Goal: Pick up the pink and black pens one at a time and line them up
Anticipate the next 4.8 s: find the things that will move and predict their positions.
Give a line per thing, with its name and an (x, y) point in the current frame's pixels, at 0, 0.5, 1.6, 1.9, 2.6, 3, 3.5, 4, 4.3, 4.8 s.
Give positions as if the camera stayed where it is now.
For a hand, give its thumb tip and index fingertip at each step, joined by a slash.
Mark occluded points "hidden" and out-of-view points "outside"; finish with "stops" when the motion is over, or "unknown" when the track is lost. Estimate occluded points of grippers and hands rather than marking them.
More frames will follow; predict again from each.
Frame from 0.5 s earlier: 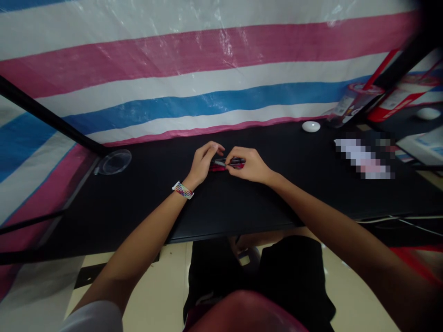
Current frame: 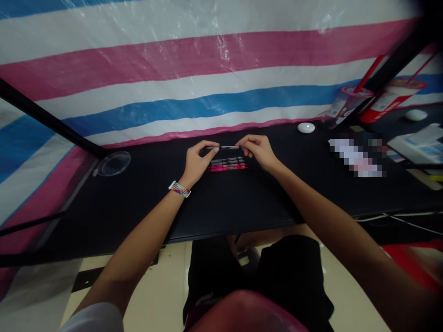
black pen with clear barrel: (226, 148) (224, 148) (224, 146) (223, 145) (226, 142) (226, 141) (227, 139) (227, 139) (227, 138) (225, 146)
left hand: (218, 148)/(219, 147) (216, 147)/(217, 148) (213, 144)/(212, 150) (212, 144)/(211, 149) (207, 142)/(207, 146) (205, 143)/(204, 140) (203, 142)/(203, 138) (203, 142)/(203, 138) (205, 142)/(204, 138) (211, 145)/(210, 145)
right hand: (239, 143)/(237, 148) (235, 146)/(235, 145) (238, 144)/(238, 142) (238, 143)/(238, 142) (244, 142)/(243, 140) (249, 139)/(247, 137) (251, 138)/(249, 136) (251, 138)/(249, 136) (250, 138)/(249, 136) (241, 143)/(241, 141)

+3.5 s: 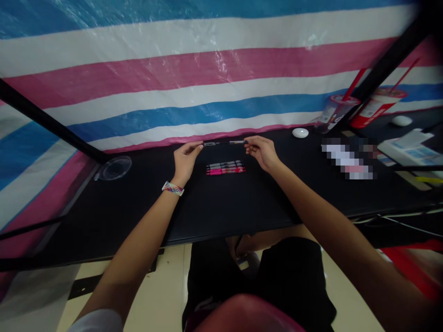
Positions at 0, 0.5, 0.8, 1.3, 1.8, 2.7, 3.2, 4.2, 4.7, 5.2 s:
black pen with clear barrel: (225, 143) (224, 143) (224, 143) (222, 150) (221, 151) (223, 150) (223, 148) stops
left hand: (202, 146)/(202, 143) (202, 146)/(202, 142) (204, 147)/(203, 143) (210, 150)/(209, 149) (211, 149)/(210, 158) (212, 150)/(212, 161) (212, 151)/(212, 150) stops
right hand: (248, 142)/(246, 140) (248, 142)/(246, 140) (247, 142)/(245, 141) (238, 147)/(238, 145) (235, 148)/(235, 147) (235, 149)/(234, 147) (239, 146)/(233, 144) (241, 141)/(231, 140) stops

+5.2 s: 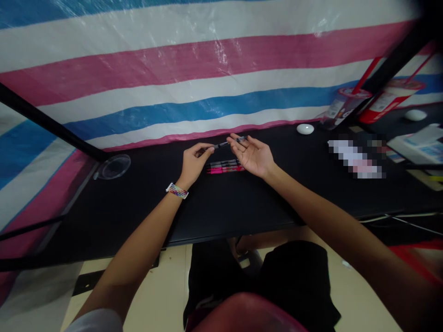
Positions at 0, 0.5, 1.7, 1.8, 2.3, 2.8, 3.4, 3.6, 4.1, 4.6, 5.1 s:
black pen with clear barrel: (224, 144) (224, 145) (224, 156) (223, 158) (225, 160) stops
pink pen with clear barrel: (226, 171) (226, 171) (226, 171) (226, 171) (226, 171) (226, 171) (226, 171) hidden hidden hidden (224, 161)
left hand: (214, 148)/(215, 147) (214, 149)/(215, 148) (214, 157)/(215, 157) (215, 158)/(216, 158) (214, 159)/(216, 160) (214, 153)/(216, 152) (229, 166)/(233, 161) (240, 187)/(250, 185) (240, 185)/(251, 182) (234, 172)/(242, 160) (226, 163)/(230, 157)
right hand: (244, 136)/(233, 138) (244, 135)/(234, 136) (238, 154)/(234, 153) (239, 155)/(234, 155) (240, 156)/(235, 158) (239, 148)/(232, 145) (234, 151)/(228, 152) (227, 163)/(224, 164) (223, 178)/(218, 170) (230, 165)/(229, 164) (237, 151)/(238, 156)

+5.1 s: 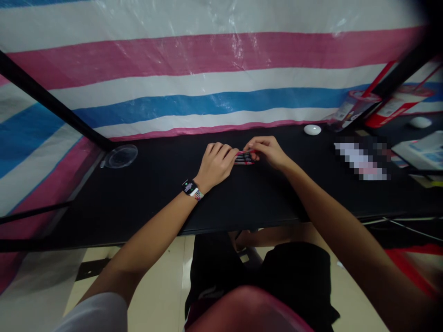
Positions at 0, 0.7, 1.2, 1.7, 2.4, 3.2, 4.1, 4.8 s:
pink pen with clear barrel: (237, 153) (234, 146) (234, 144) (233, 144) (236, 139) (237, 135) (237, 140) (235, 141)
left hand: (234, 158)/(238, 152) (228, 151)/(230, 148) (224, 146)/(223, 144) (222, 147)/(220, 139) (215, 140)/(214, 142) (213, 140)/(211, 138) (219, 143)/(220, 142) (220, 143)/(217, 141)
right hand: (246, 146)/(246, 151) (247, 144)/(245, 141) (248, 142)/(247, 141) (248, 142)/(248, 141) (253, 139)/(253, 138) (258, 134)/(258, 134) (251, 138)/(252, 139) (248, 140)/(247, 140)

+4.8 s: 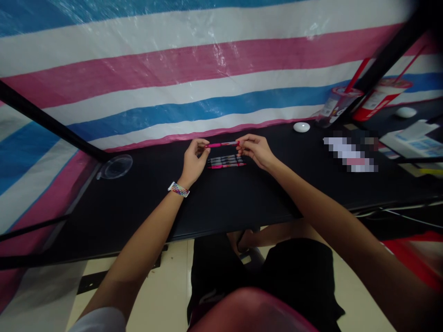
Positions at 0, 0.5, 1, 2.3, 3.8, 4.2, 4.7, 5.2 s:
left hand: (211, 147)/(208, 145) (209, 145)/(207, 134) (215, 152)/(209, 136) (215, 149)/(216, 145) (213, 146)/(210, 142) stops

